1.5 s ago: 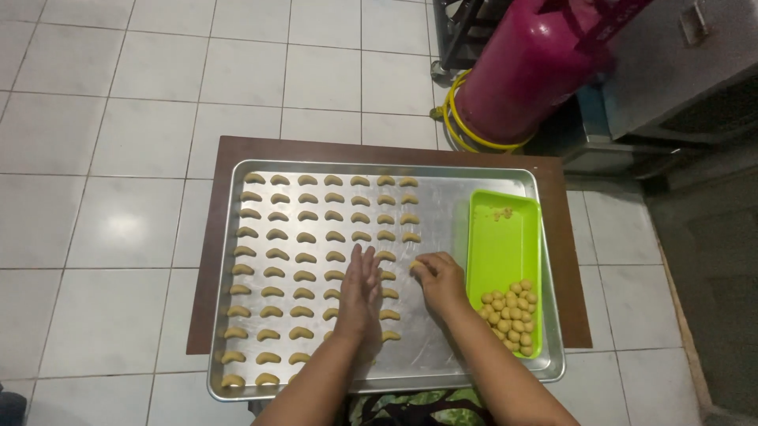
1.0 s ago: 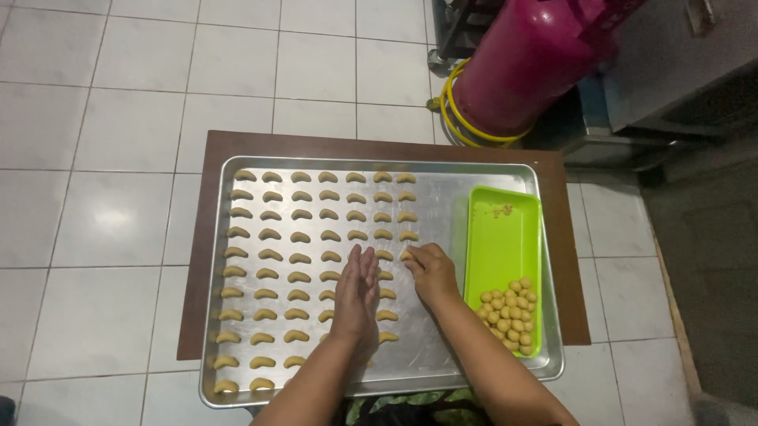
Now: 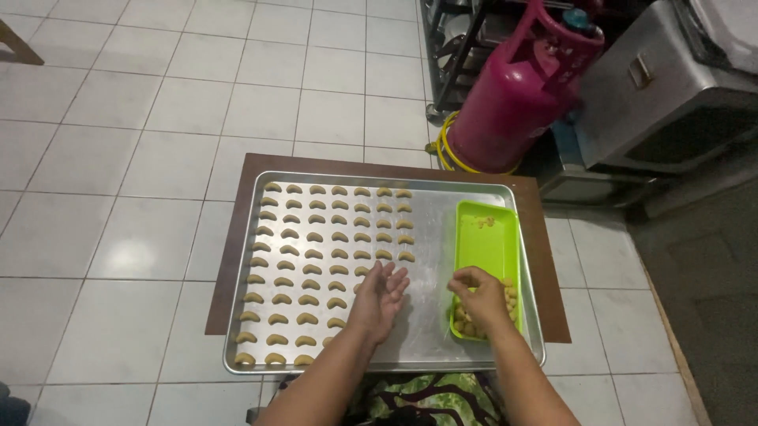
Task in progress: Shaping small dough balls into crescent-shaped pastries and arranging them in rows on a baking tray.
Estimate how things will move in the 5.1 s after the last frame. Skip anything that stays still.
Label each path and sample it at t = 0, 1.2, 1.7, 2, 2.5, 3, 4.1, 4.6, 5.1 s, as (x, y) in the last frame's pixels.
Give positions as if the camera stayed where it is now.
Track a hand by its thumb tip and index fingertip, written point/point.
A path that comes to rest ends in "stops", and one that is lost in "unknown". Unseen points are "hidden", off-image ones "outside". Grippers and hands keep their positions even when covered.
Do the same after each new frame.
left hand: (378, 260)/(392, 264) (367, 280)/(424, 265) (374, 280)/(436, 274) (384, 311)/(435, 277) (377, 279)/(438, 271) (383, 285)/(432, 265) (375, 323)/(425, 279) (368, 296)/(431, 276) (378, 328)/(421, 271)
right hand: (448, 287)/(452, 279) (388, 357)/(418, 274) (374, 355)/(417, 277) (407, 340)/(437, 266) (391, 343)/(432, 270) (396, 365)/(426, 282) (411, 357)/(441, 272) (412, 337)/(448, 264) (400, 348)/(433, 274)

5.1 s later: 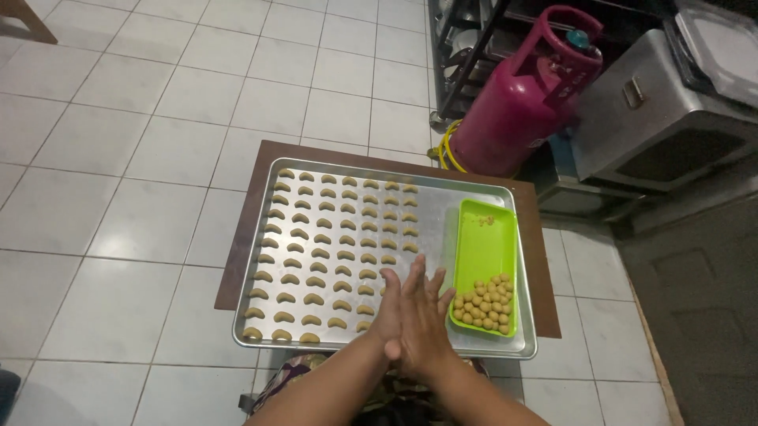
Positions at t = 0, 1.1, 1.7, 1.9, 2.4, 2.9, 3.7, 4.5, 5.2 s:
small tan dough piece: hidden hidden (418, 278) (423, 247) (430, 205) (427, 194) stops
small tan dough piece: hidden hidden hidden hidden hidden hidden (496, 287) (459, 279) hidden
left hand: (387, 301)/(427, 255) (373, 265)/(426, 257) (393, 247)/(405, 245) (427, 244)/(425, 239) (397, 216)/(396, 216) (393, 221)/(392, 220) (418, 243)/(415, 248) (417, 251)/(422, 257) (384, 284)/(437, 260)
right hand: (408, 320)/(439, 257) (410, 301)/(433, 243) (417, 291)/(413, 279) (419, 285)/(415, 281) (430, 213)/(431, 210) (426, 201)/(430, 197) (498, 288)/(491, 284) (453, 288)/(458, 275) (406, 297)/(437, 237)

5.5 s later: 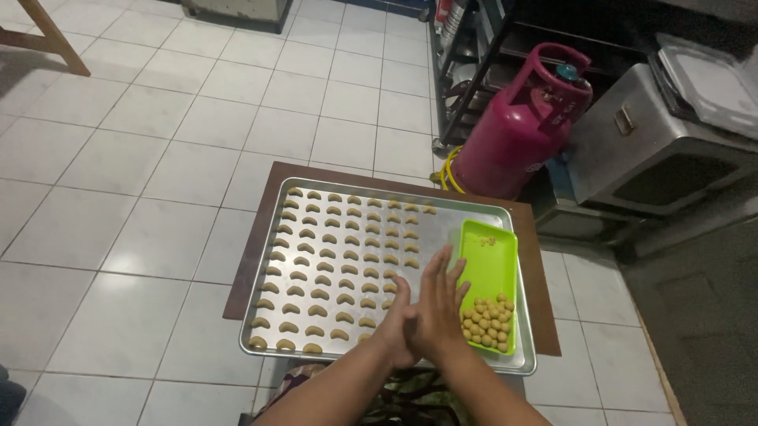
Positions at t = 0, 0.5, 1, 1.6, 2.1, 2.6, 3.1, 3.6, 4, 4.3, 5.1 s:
left hand: (387, 292)/(442, 272) (382, 264)/(438, 262) (392, 269)/(435, 261) (389, 288)/(448, 271) (387, 269)/(441, 276) (390, 275)/(454, 280) (393, 283)/(441, 271) (387, 277)/(443, 274) (388, 278)/(443, 271) (387, 279)/(434, 262) (385, 273)/(442, 256)
right hand: (410, 315)/(440, 255) (389, 324)/(429, 265) (394, 347)/(424, 273) (412, 321)/(447, 261) (392, 354)/(423, 280) (417, 323)/(449, 264) (404, 343)/(438, 277) (419, 335)/(443, 272) (425, 322)/(452, 261) (427, 320)/(435, 260) (410, 321)/(431, 263)

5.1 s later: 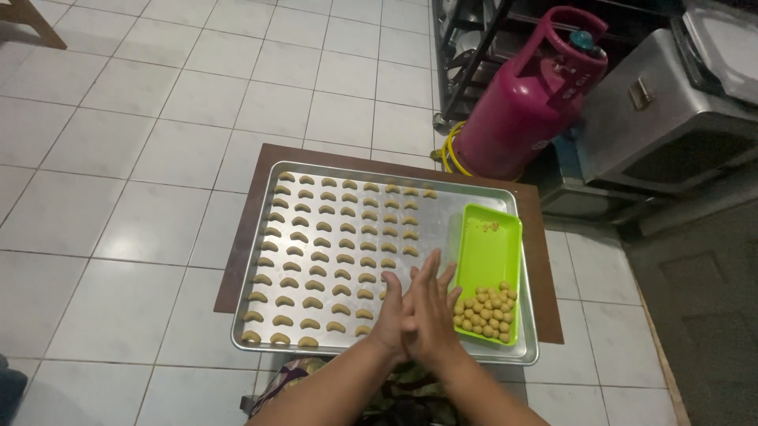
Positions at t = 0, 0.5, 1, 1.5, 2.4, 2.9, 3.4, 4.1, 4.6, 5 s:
small tan dough piece: hidden (412, 307) (418, 303) (429, 241) (430, 209) stops
small tan dough piece: hidden hidden hidden hidden hidden (496, 295) (435, 298) hidden hidden hidden
left hand: (380, 271)/(441, 250) (366, 262)/(415, 263) (412, 254)/(417, 249) (390, 236)/(391, 236) (395, 240)/(395, 239) (422, 255)/(423, 260) (415, 259)/(432, 268) (387, 333)/(423, 273) (387, 301)/(429, 275) (415, 331)/(456, 292)
right hand: (407, 323)/(430, 258) (412, 319)/(425, 285) (418, 310)/(414, 295) (428, 246)/(428, 242) (461, 226)/(465, 218) (499, 296)/(499, 291) (435, 303)/(440, 288) (424, 296)/(455, 252) (408, 321)/(445, 260) (371, 341)/(404, 277)

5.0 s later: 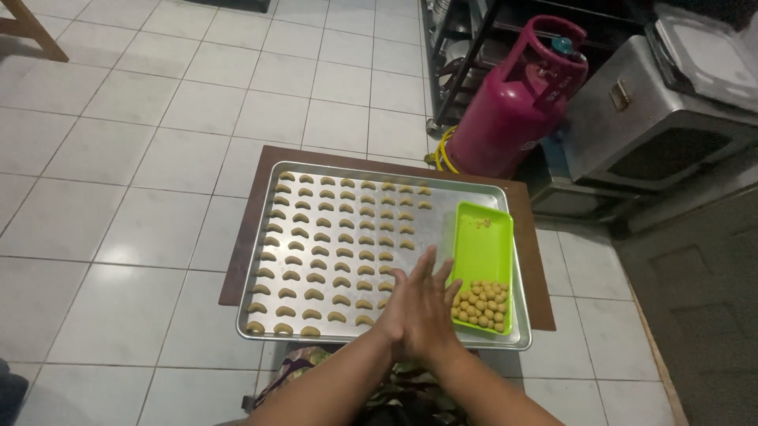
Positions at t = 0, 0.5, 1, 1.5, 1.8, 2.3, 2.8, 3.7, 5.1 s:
small tan dough piece: hidden hidden hidden hidden hidden hidden (411, 296) (423, 259) (424, 218)
left hand: (412, 319)/(450, 279) (382, 266)/(446, 261) (384, 318)/(423, 264) (380, 272)/(426, 261) (379, 273)/(424, 265) (381, 270)/(432, 256) (375, 259)/(427, 263) (415, 237)/(414, 235) (414, 242)/(420, 248)
right hand: (370, 326)/(400, 265) (410, 318)/(439, 253) (406, 330)/(437, 261) (416, 303)/(450, 247) (414, 302)/(448, 248) (403, 326)/(428, 260) (437, 286)/(442, 238) (421, 269)/(419, 263) (484, 290)/(486, 293)

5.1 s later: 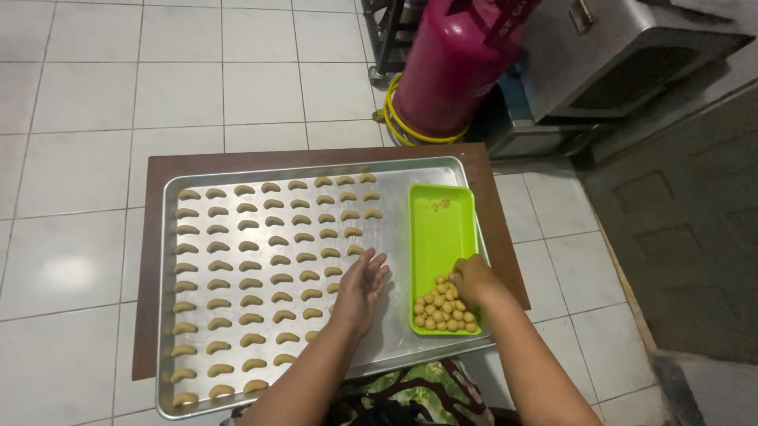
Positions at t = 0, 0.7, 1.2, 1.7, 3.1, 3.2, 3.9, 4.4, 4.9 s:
small tan dough piece: (452, 278) (425, 279) hidden hidden hidden hidden hidden hidden hidden
left hand: (363, 253)/(373, 250) (365, 259)/(382, 257) (330, 270)/(390, 262) (324, 286)/(388, 263) (323, 293)/(392, 271) (314, 295)/(378, 266) (309, 301)/(377, 266) (303, 310)/(366, 269) (316, 299)/(377, 261)
right hand: (452, 276)/(455, 275) (422, 287)/(420, 274) (349, 340)/(352, 266) (359, 340)/(386, 255) (342, 385)/(367, 280) (335, 395)/(351, 296) (333, 403)/(350, 297) (350, 356)/(388, 260) (325, 374)/(356, 288)

